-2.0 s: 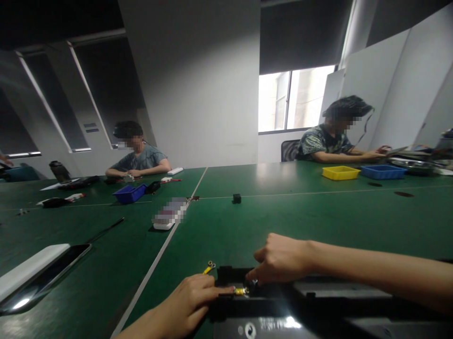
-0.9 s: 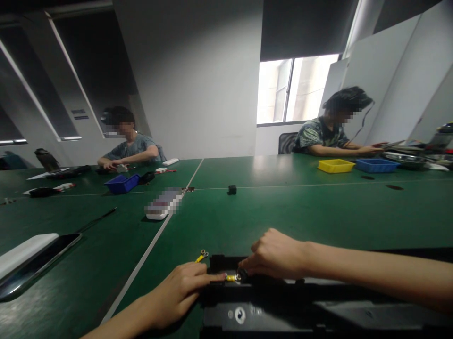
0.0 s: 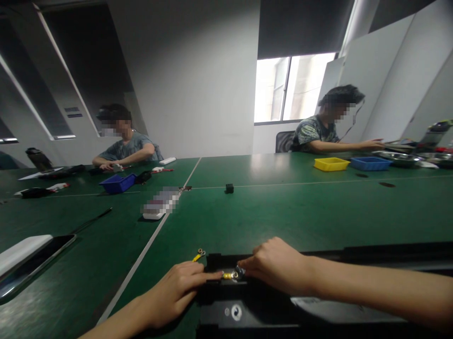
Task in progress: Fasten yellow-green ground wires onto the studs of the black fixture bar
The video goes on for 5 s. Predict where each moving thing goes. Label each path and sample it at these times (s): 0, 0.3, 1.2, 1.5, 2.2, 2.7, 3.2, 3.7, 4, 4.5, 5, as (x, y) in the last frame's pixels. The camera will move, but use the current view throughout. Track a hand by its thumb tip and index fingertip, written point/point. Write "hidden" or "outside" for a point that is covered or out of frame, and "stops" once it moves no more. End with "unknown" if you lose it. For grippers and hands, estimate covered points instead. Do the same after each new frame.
right hand: (246, 271)/(247, 275) (245, 269)/(248, 274) (250, 272)/(255, 279) (250, 272)/(253, 279) (254, 274)/(249, 276) (259, 273)/(249, 274) (262, 283)/(252, 280) (250, 288)/(260, 297) (247, 292)/(249, 286) (257, 283)/(250, 285) (242, 274)/(255, 278)

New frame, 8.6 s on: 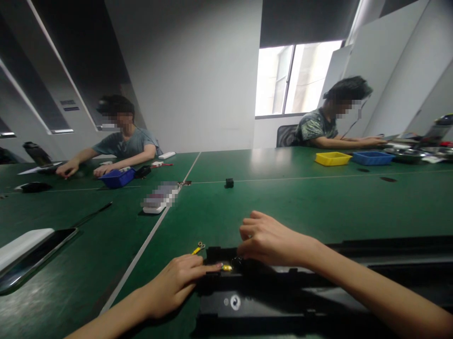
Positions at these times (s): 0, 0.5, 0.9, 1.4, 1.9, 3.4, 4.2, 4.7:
small metal wrench: (237, 259) (237, 259) (237, 259) (238, 260) (241, 258) (249, 256) stops
right hand: (243, 255)/(248, 259) (242, 256)/(248, 258) (243, 257)/(249, 258) (246, 258)/(250, 258) (247, 258)/(245, 257) (259, 257)/(257, 255) (262, 253)/(254, 258) (258, 253)/(257, 260)

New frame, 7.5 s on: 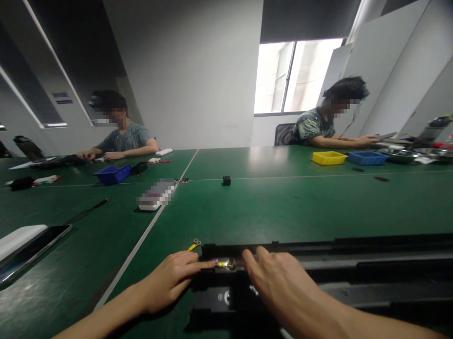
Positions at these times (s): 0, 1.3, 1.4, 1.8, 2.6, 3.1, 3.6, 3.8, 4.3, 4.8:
small metal wrench: (239, 263) (237, 262) (236, 261) (239, 258) (241, 255) (239, 249) (238, 241) (238, 241) (237, 244) (234, 250)
right hand: (269, 272)/(248, 267) (259, 281)/(243, 270) (259, 277)/(246, 271) (250, 255)/(253, 262) (246, 253)/(250, 256) (244, 247)/(243, 247) (240, 243)/(237, 242) (240, 241)/(237, 241) (239, 247)/(236, 246) (239, 246)/(239, 248)

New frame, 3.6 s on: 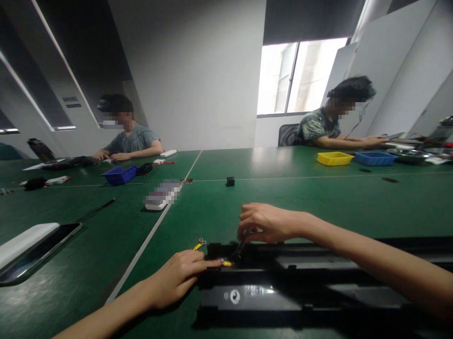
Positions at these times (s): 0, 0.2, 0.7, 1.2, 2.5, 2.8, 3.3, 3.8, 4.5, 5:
small metal wrench: (243, 241) (244, 240) (243, 243) (240, 249) (244, 244) (245, 243) (245, 246) (246, 242) (248, 244) (250, 249)
right hand: (246, 243)/(243, 242) (246, 240)/(243, 241) (245, 246)/(242, 245) (245, 245)/(245, 247) (248, 242)/(244, 244) (248, 243)/(244, 245) (248, 247)/(245, 248) (247, 244)/(244, 246) (250, 247)/(246, 246) (254, 250)/(253, 249)

